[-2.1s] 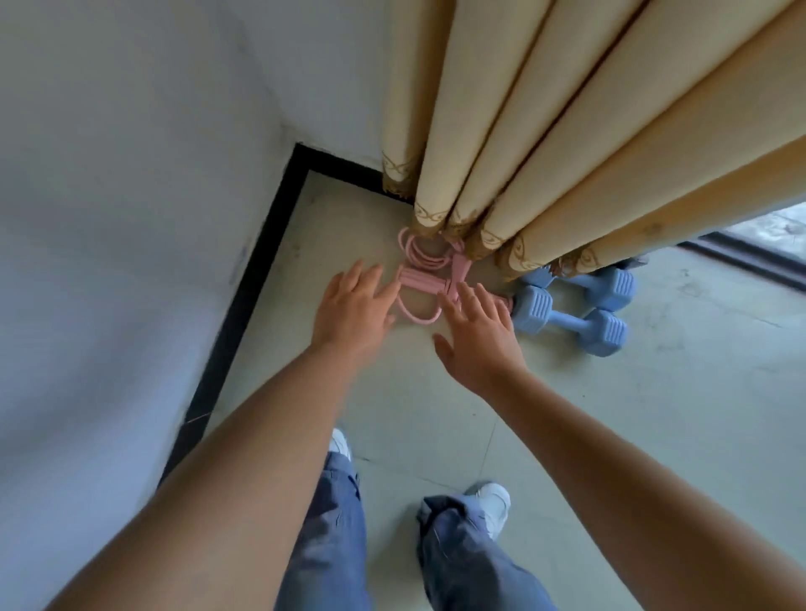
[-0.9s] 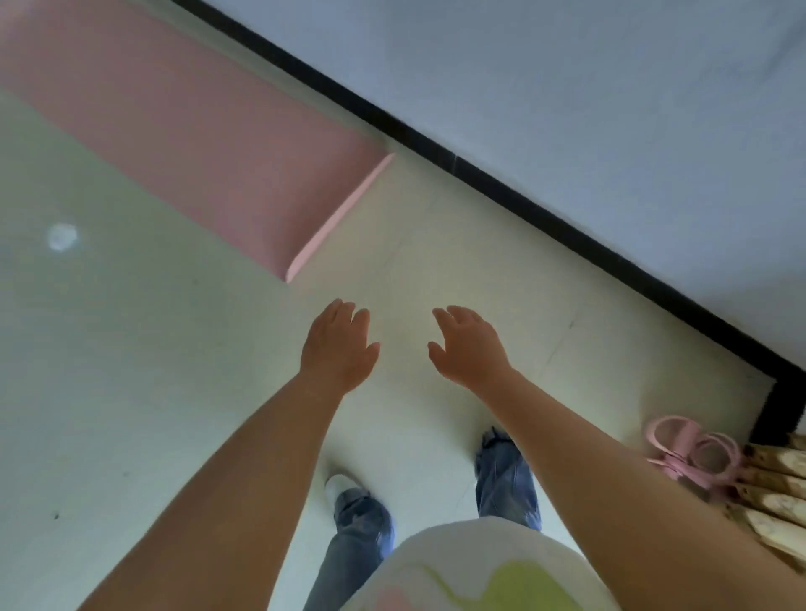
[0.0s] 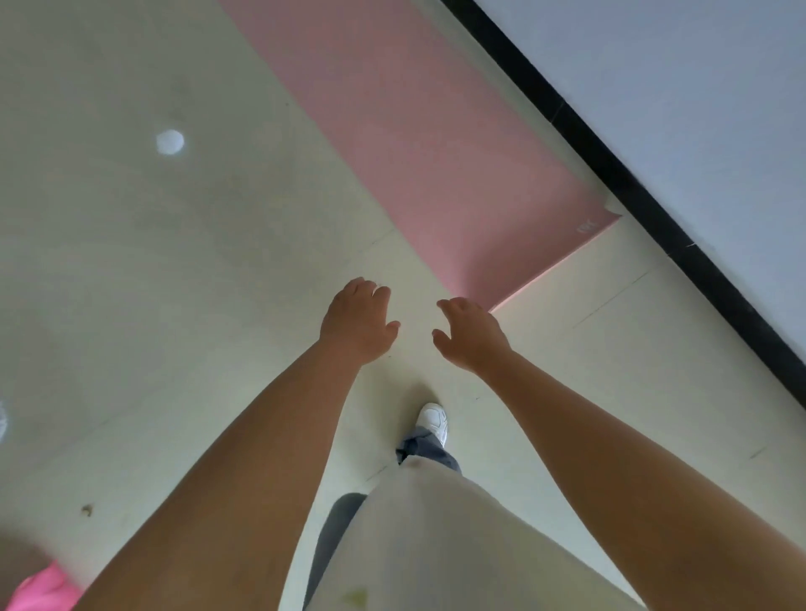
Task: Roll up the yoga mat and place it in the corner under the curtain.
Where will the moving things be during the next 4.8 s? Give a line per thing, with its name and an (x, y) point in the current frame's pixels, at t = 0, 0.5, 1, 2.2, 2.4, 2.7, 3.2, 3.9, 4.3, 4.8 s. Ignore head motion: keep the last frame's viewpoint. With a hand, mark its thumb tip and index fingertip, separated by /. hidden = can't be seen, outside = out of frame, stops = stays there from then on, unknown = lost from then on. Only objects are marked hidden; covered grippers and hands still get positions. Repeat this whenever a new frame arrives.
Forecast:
pink yoga mat: (390, 113) (390, 113) (390, 113) (480, 199) (476, 196) (480, 200) (487, 202) (478, 199) (474, 194) (460, 190)
left hand: (396, 315)/(382, 287) (335, 165)/(341, 146) (438, 193)/(441, 185) (474, 210)/(471, 215) (467, 219)/(470, 218) (468, 221)/(469, 213) (477, 219)/(481, 223) (474, 227)/(475, 230) (467, 215)/(485, 214) (455, 206)/(480, 207)
right hand: (437, 328)/(441, 304) (386, 220)/(400, 217) (454, 232)/(462, 237) (451, 255)/(452, 250) (433, 260)/(435, 251) (431, 250)/(438, 246) (460, 250)/(477, 260) (453, 240)/(473, 242) (457, 245)/(473, 254) (447, 232)/(470, 245)

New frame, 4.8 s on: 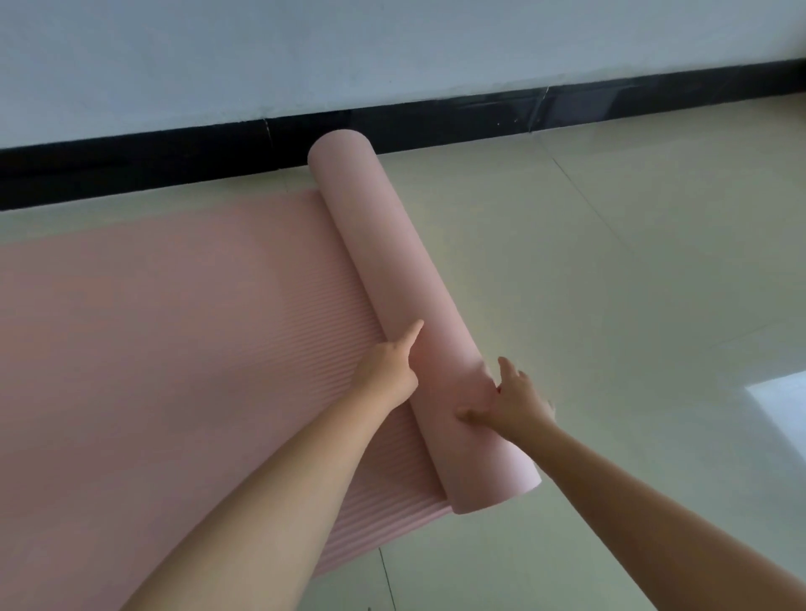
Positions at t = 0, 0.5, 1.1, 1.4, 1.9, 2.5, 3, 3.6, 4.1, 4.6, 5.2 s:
pink yoga mat: (290, 353) (244, 376) (194, 393) (166, 391) (153, 399) (100, 401) outside (23, 431) outside outside outside
left hand: (395, 366)/(416, 313) (344, 357)/(341, 331) (301, 379)/(277, 351) (271, 393)/(274, 356) (310, 412)/(241, 384) (214, 436)/(235, 389) (89, 459)/(157, 412) (94, 495)/(115, 454) (58, 518)/(113, 451) outside/(14, 497) outside
right hand: (456, 409)/(493, 365) (444, 381)/(418, 370) (362, 343)/(356, 323) (354, 325)/(313, 326) (349, 360)/(334, 334) (281, 456)/(282, 407) (176, 545)/(212, 493) outside/(102, 580) outside/(127, 563) outside/(63, 558) outside

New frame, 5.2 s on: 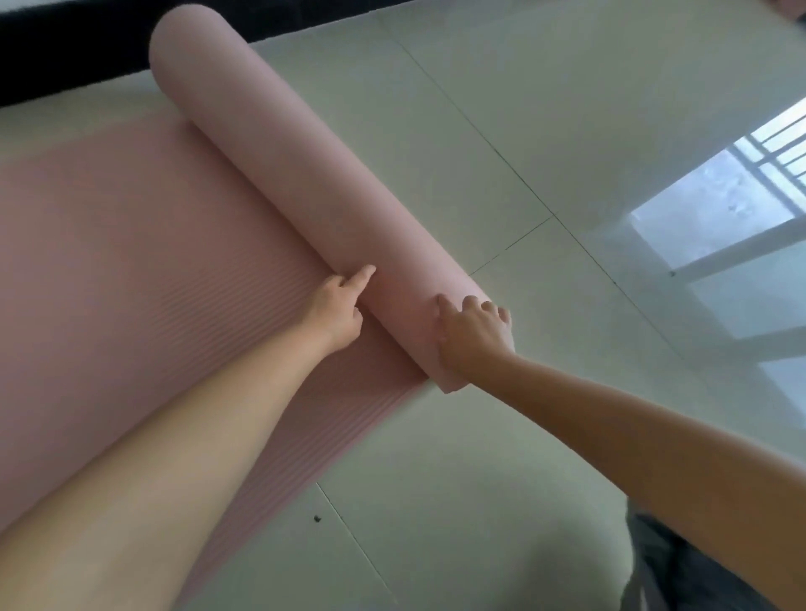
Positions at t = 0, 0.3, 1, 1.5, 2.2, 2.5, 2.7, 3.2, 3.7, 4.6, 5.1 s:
pink yoga mat: (264, 239) (263, 250) (297, 241) (263, 264) (214, 321) (175, 348) (130, 373) outside outside outside outside
left hand: (354, 303)/(367, 259) (375, 321)/(353, 274) (402, 283)/(372, 251) (334, 340)/(313, 307) (300, 402)/(319, 349) (259, 403)/(276, 335) (217, 401)/(238, 358) (80, 485)/(130, 433) outside/(38, 518) outside outside
right hand: (444, 341)/(439, 292) (433, 338)/(425, 273) (451, 295)/(454, 258) (442, 331)/(422, 296) (428, 347)/(401, 329) (381, 377)/(363, 361) (332, 416)/(320, 375) (210, 496)/(237, 442) (111, 547)/(132, 502) (104, 581)/(130, 531) outside

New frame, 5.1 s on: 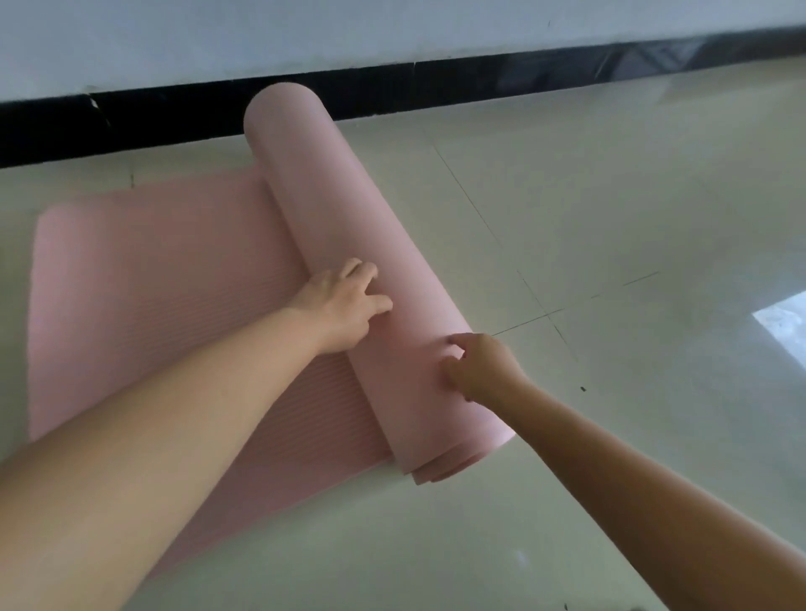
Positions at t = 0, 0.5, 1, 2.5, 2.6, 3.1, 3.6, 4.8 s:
pink yoga mat: (327, 296) (217, 303) (141, 342) (102, 376) (125, 367) (142, 366) (175, 336) hidden
left hand: (364, 304)/(392, 295) (241, 361)/(285, 314) (101, 393)/(191, 375) outside/(9, 432) (13, 403)/(42, 428) (60, 336)/(78, 357) (90, 269)/(89, 293) unknown
right hand: (450, 356)/(445, 337) (347, 354)/(345, 331) (238, 397)/(225, 380) (79, 371)/(116, 331) (109, 353)/(143, 325) (118, 309)/(166, 289) (140, 240)/(196, 227) unknown

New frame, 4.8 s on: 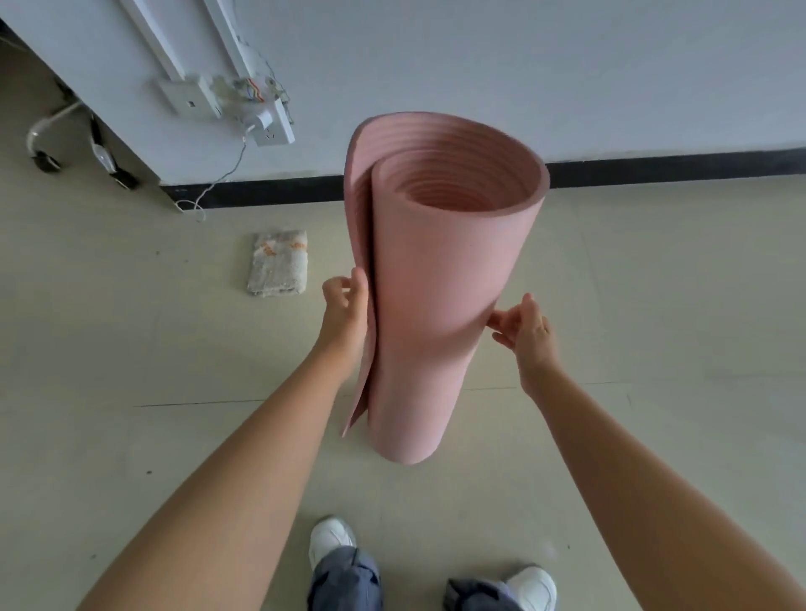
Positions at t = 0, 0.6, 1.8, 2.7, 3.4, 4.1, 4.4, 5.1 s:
pink yoga mat: (428, 290) (473, 563) hidden hidden hidden outside outside outside
left hand: (373, 253)/(377, 281) (439, 475)/(361, 416) unknown
right hand: (522, 298)/(495, 325) (516, 517)/(572, 489) unknown

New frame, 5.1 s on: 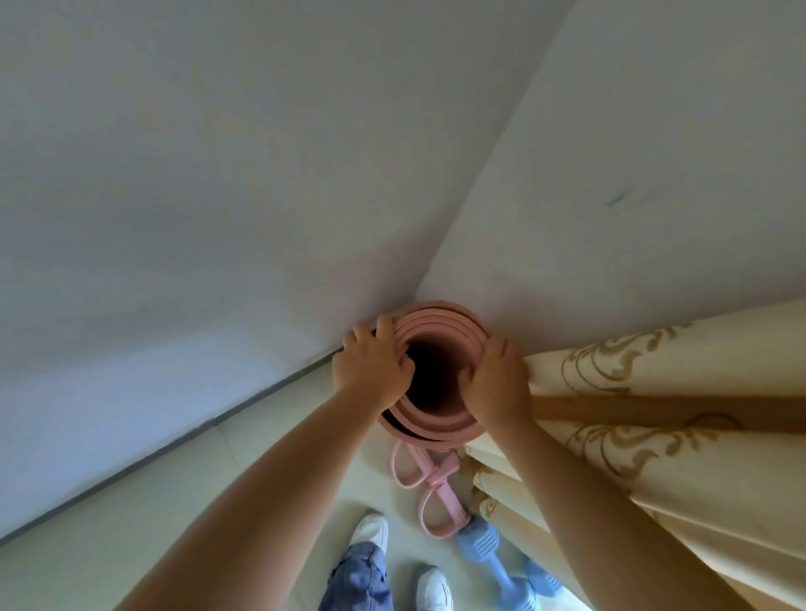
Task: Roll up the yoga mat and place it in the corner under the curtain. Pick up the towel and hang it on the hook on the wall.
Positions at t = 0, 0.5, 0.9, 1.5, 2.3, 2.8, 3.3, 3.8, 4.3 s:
pink yoga mat: (435, 375) (425, 497) outside hidden hidden hidden hidden hidden hidden
left hand: (407, 348)/(382, 317) (276, 500)/(279, 460) outside unknown
right hand: (466, 361)/(488, 337) (404, 464)/(401, 398) outside unknown

